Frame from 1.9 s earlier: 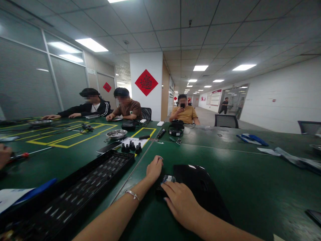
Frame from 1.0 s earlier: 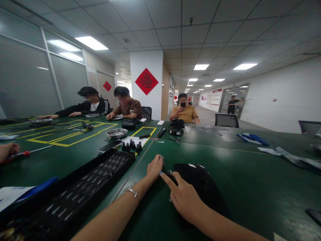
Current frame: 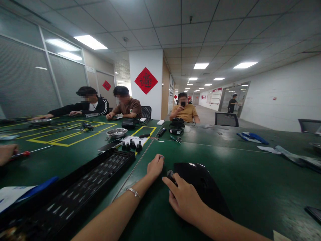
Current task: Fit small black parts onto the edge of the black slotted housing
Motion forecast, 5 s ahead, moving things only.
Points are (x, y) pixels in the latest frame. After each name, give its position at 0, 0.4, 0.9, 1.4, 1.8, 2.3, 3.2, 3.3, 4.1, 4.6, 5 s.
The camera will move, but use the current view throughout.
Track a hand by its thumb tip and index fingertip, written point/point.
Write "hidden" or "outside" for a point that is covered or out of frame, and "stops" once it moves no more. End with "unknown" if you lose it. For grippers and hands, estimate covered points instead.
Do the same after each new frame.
black slotted housing plate: (202, 187) (202, 187) (202, 187) (202, 187) (202, 187) (202, 187) (202, 187) (199, 193) (212, 178) (209, 178) (205, 180)
small black hinge bracket: (171, 178) (170, 178) (170, 178) (170, 178) (197, 166) (205, 171) (200, 171) (202, 170) (224, 171) (225, 176) (222, 180)
left hand: (161, 158)/(163, 160) (161, 158)/(163, 160) (161, 158)/(163, 160) (162, 158)/(164, 160) (162, 159)/(164, 160) (162, 157)/(164, 158) (168, 160)/(170, 164) (170, 160)/(171, 167) (174, 206)/(164, 207) (180, 197)/(171, 205) (180, 162)/(177, 172)
right hand: (172, 194)/(162, 179) (172, 193)/(162, 179) (171, 194)/(161, 179) (171, 195)/(161, 179) (199, 165)/(193, 156) (204, 165)/(200, 161) (198, 168)/(194, 164) (201, 168)/(196, 163) (226, 165)/(221, 159) (222, 170)/(218, 163) (218, 174)/(214, 167)

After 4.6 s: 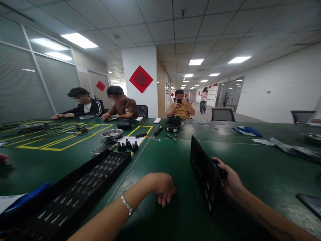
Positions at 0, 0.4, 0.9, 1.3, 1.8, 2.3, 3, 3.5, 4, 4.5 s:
black slotted housing plate: (205, 174) (200, 176) (199, 182) (196, 182) (196, 181) (196, 181) (196, 182) stops
small black hinge bracket: (220, 171) (217, 175) hidden hidden hidden hidden hidden (207, 184) stops
left hand: (176, 195)/(167, 204) (176, 160)/(173, 170) (179, 165)/(175, 175) (178, 166)/(178, 176) (184, 173)/(183, 179) (183, 172)/(182, 181) (186, 175)/(182, 179) (184, 172)/(182, 179) (184, 174)/(180, 183) (183, 175)/(181, 180)
right hand: (217, 166)/(213, 159) (213, 169)/(209, 162) (208, 175)/(202, 171) (207, 177)/(201, 172) (206, 175)/(198, 170) (206, 177)/(201, 168) (206, 174)/(201, 169) (204, 179)/(201, 171) (204, 178)/(200, 170) (204, 174)/(200, 168)

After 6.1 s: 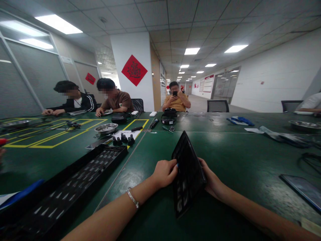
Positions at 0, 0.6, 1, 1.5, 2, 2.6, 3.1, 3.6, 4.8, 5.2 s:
black slotted housing plate: (188, 173) (189, 173) (189, 173) (189, 173) (189, 172) (187, 171) (185, 165) stops
left hand: (178, 167)/(175, 171) (178, 164)/(173, 175) (178, 164)/(172, 176) (178, 165)/(172, 176) (178, 167)/(173, 176) (179, 165)/(173, 176) (179, 158)/(178, 171) stops

